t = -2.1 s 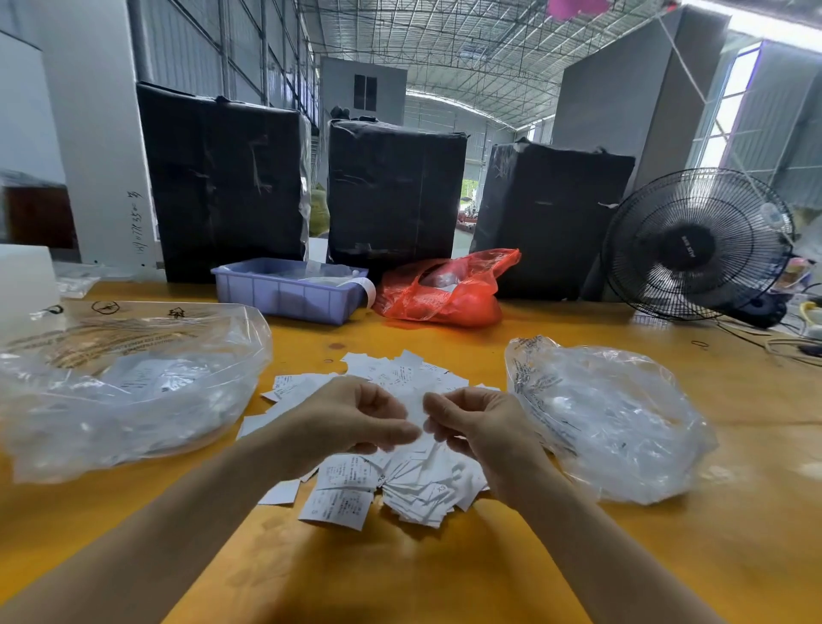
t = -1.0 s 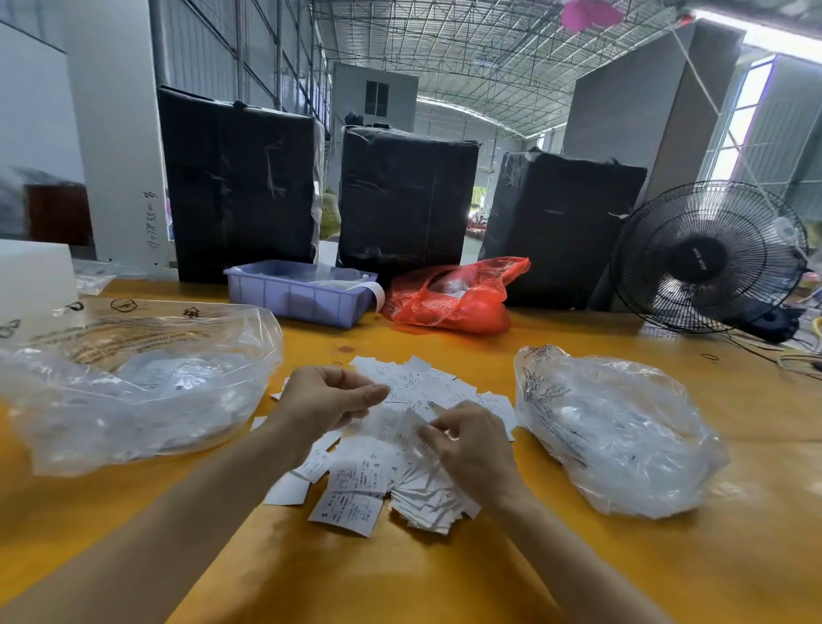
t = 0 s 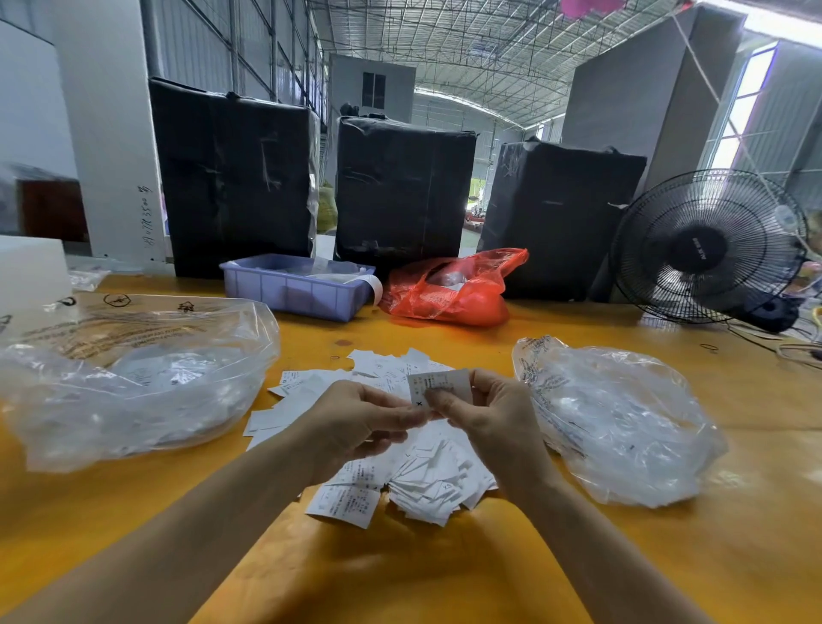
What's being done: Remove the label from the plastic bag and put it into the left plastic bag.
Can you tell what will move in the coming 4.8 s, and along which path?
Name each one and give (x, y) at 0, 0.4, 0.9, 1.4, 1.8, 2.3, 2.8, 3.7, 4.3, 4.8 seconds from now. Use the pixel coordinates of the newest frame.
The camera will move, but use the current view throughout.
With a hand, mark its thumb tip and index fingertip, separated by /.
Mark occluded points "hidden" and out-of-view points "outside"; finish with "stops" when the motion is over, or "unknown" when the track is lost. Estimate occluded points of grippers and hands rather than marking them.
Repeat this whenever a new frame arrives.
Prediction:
white printed label: (439, 387) (432, 411) (424, 398) (407, 417) (425, 395) (397, 437) (415, 421) hidden hidden hidden
small clear plastic pouch: (419, 425) (411, 425) (416, 406) (407, 417) (421, 400) (399, 430) (415, 419) hidden hidden hidden
small clear plastic pouch: hidden hidden hidden hidden hidden hidden hidden hidden (528, 333) (423, 399)
left hand: (430, 420)/(424, 422) (426, 413)/(413, 421) (416, 378)/(419, 401) (414, 384)/(418, 411) (429, 415)/(424, 414) (430, 415)/(410, 399) (413, 381)/(412, 417) unknown
right hand: (427, 394)/(428, 382) (413, 420)/(407, 410) (440, 391)/(426, 371) (407, 414)/(392, 404) (437, 394)/(435, 363) (403, 445)/(397, 392) (436, 398)/(435, 411) (580, 422)/(613, 433) (535, 361)/(535, 371) (420, 413)/(433, 402)

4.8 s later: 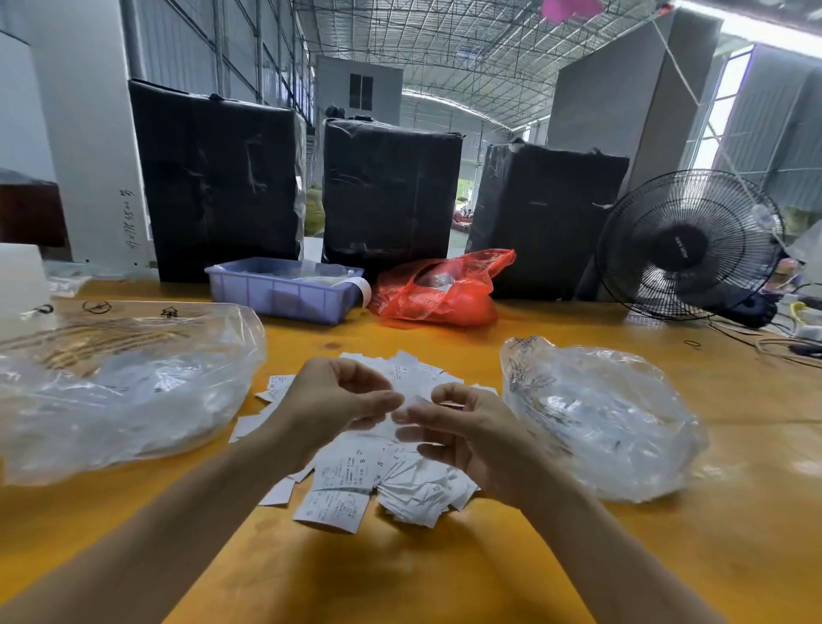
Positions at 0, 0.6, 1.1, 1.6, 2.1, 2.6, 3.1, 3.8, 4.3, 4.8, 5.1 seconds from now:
white printed label: hidden hidden hidden (383, 437) (441, 384) (435, 391) (421, 418) (392, 442) (393, 428) (412, 411) (380, 388)
small clear plastic pouch: (410, 401) (409, 400) (378, 386) (361, 397) (403, 433) (410, 439) (403, 431) (391, 439) (394, 425) (413, 409) (380, 385)
left hand: (402, 403)/(391, 393) (406, 409)/(393, 394) (371, 364)/(374, 363) (370, 382)/(358, 374) (413, 428)/(406, 426) (413, 436)/(410, 433) (398, 414)/(398, 411) (400, 394)/(404, 392) (390, 369)/(399, 378) (403, 409)/(403, 416) (370, 389)/(370, 393)
right hand: (407, 416)/(421, 404) (411, 403)/(408, 408) (375, 437)/(382, 423) (390, 432)/(390, 437) (436, 371)/(432, 375) (421, 384)/(421, 386) (407, 411)/(411, 417) (376, 444)/(369, 417) (409, 417)/(413, 414) (438, 395)/(438, 390) (448, 389)/(446, 380)

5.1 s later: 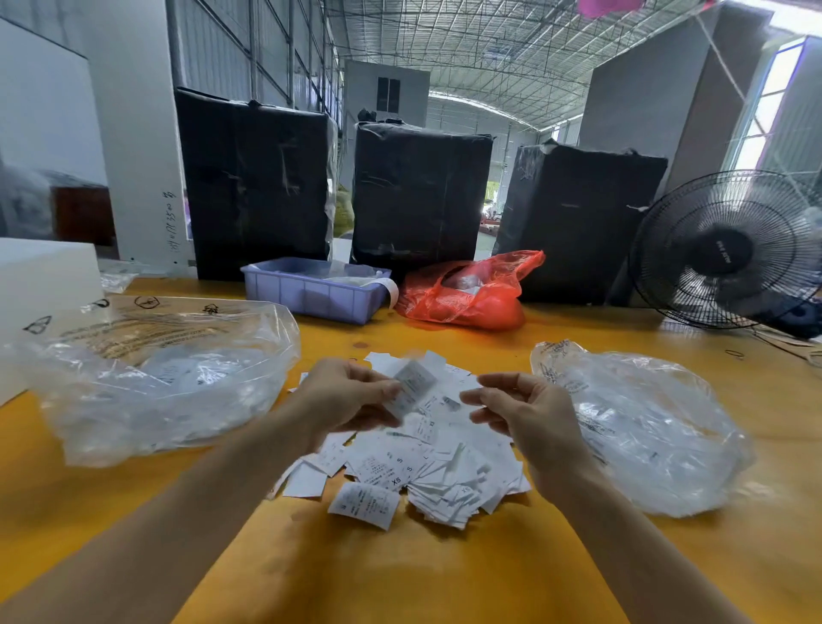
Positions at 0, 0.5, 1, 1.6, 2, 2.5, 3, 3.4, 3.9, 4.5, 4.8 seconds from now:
white printed label: hidden hidden hidden hidden hidden hidden (431, 451) (441, 444) (471, 414) (452, 427) (464, 420)
small clear plastic pouch: hidden hidden hidden (584, 361) (445, 413) (375, 381) (386, 405) (388, 415) (411, 418) (433, 421) (439, 397)
left hand: (401, 388)/(401, 392) (92, 327)/(89, 325) (254, 318)/(244, 286) (434, 383)/(430, 369) (455, 405)/(451, 411) (371, 360)/(365, 368) (385, 395)/(382, 387) (385, 403)/(382, 395) (414, 410)/(397, 396) (442, 436)/(427, 404) (424, 397)/(420, 394)
right hand: (479, 391)/(478, 382) (608, 416)/(615, 412) (626, 411)/(619, 412) (597, 346)/(592, 348) (444, 392)/(444, 404) (356, 465)/(375, 417) (448, 426)/(442, 423) (401, 460)/(426, 420) (456, 409)/(463, 376) (436, 404)/(440, 419) (459, 394)/(464, 414)

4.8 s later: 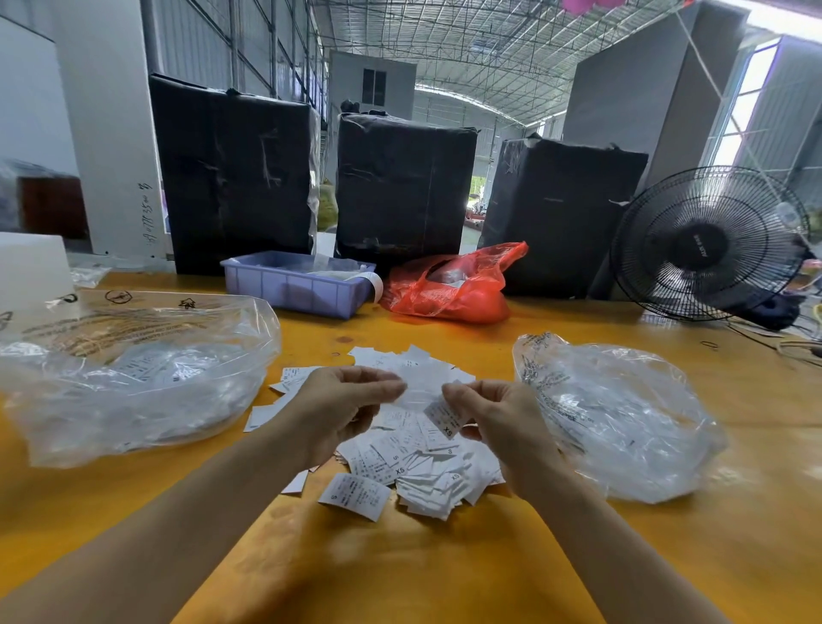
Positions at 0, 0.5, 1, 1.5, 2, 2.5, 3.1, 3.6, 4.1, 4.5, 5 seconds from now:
white printed label: (446, 413) (435, 407) (465, 375) (453, 381) (437, 405) (438, 416) (403, 409) (409, 419) (425, 414) (350, 351) hidden
small clear plastic pouch: (421, 390) (423, 412) (414, 412) (417, 423) (417, 421) (428, 422) (403, 409) (409, 415) (425, 412) (351, 348) hidden
left hand: (406, 391)/(402, 387) (423, 419)/(407, 412) (418, 401)/(413, 402) (423, 420)/(420, 417) (417, 411)/(416, 412) (433, 415)/(429, 415) (413, 375)/(412, 382) (417, 379)/(413, 384) (425, 404)/(422, 418) (341, 346)/(339, 357) unknown
right hand: (441, 387)/(446, 407) (424, 382)/(416, 409) (454, 370)/(468, 345) (441, 377)/(448, 373) (421, 405)/(429, 402) (426, 418)/(438, 367) (388, 426)/(404, 361) (427, 391)/(418, 381) (442, 389)/(446, 389) (568, 369)/(555, 363) (581, 407)/(585, 415)

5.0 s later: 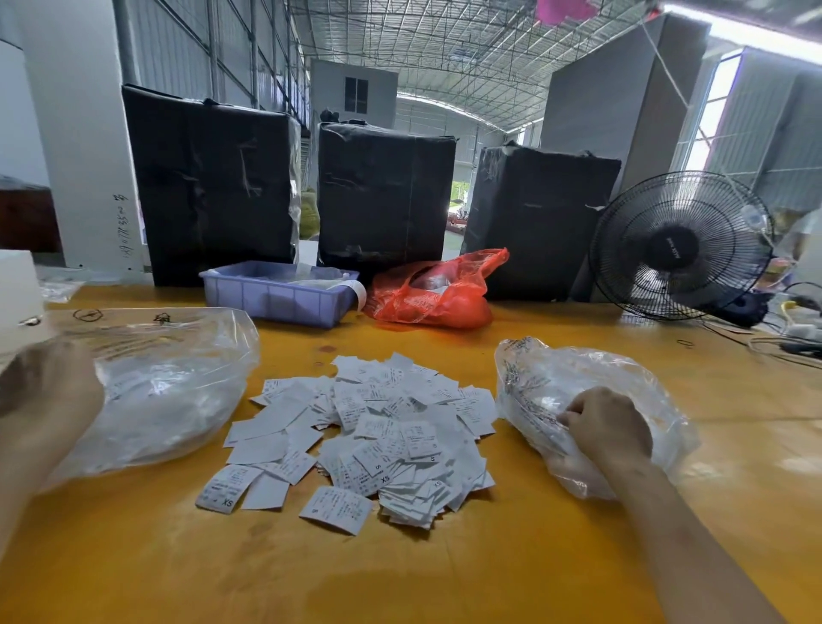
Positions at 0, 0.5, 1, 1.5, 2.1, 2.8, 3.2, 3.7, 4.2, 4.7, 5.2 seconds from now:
white printed label: (337, 508) (337, 508) (337, 508) (337, 508) (337, 508) (337, 508) (337, 508) (335, 517) (431, 383) (428, 388) (428, 401)
small clear plastic pouch: hidden hidden hidden (494, 355) (406, 387) (402, 407) (394, 407) (351, 387) (384, 424) (405, 435) (401, 433)
right hand: (561, 409)/(565, 416) (599, 418)/(604, 415) (588, 414)/(604, 416) (493, 348)/(483, 352) (426, 406)/(427, 387) (425, 377)/(413, 385) (394, 408)/(397, 417) (307, 524)/(333, 493) (417, 375)/(411, 378) (416, 379)/(415, 383) (416, 389)/(412, 397)

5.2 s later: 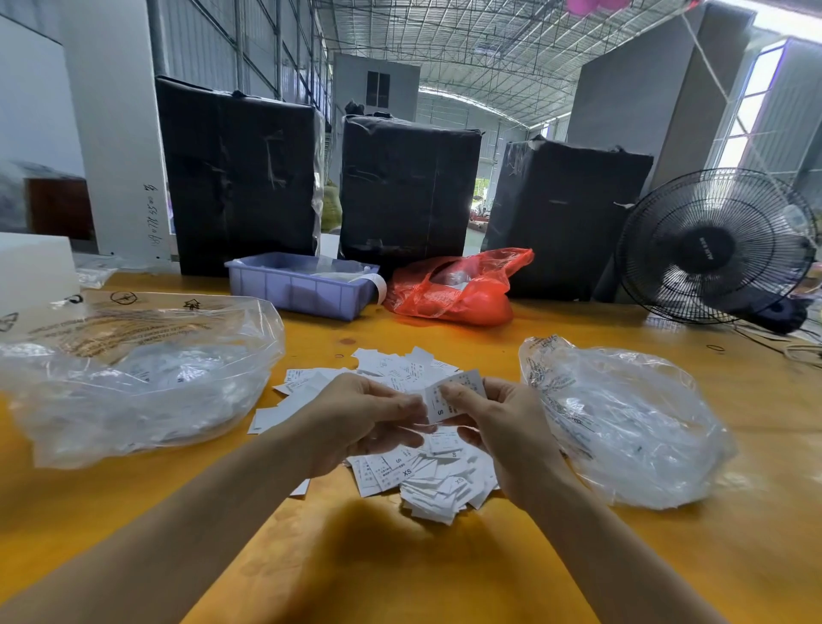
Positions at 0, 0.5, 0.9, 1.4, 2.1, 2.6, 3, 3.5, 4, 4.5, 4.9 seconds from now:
white printed label: (453, 396) (447, 399) (465, 380) (464, 383) (469, 381) (464, 383) (454, 394) (440, 423) (436, 431) (422, 393) (415, 394)
small clear plastic pouch: (424, 427) (423, 419) (423, 409) (424, 408) (424, 409) (423, 409) (421, 412) (422, 424) (428, 427) (421, 397) (415, 394)
left hand: (425, 403)/(428, 417) (428, 396)/(434, 411) (427, 394)/(433, 405) (427, 392)/(433, 403) (427, 393)/(434, 406) (425, 392)/(434, 401) (422, 390)/(429, 396) (429, 404)/(429, 417) (431, 388)/(430, 420) (420, 396)/(423, 396) (410, 373)/(416, 391)
right hand: (441, 384)/(436, 392) (433, 389)/(431, 395) (448, 376)/(453, 374) (450, 380)/(458, 383) (455, 375)/(462, 380) (449, 379)/(457, 381) (437, 392)/(445, 394) (423, 440)/(437, 411) (424, 447)/(436, 403) (405, 426)/(433, 364) (420, 414)/(428, 364)

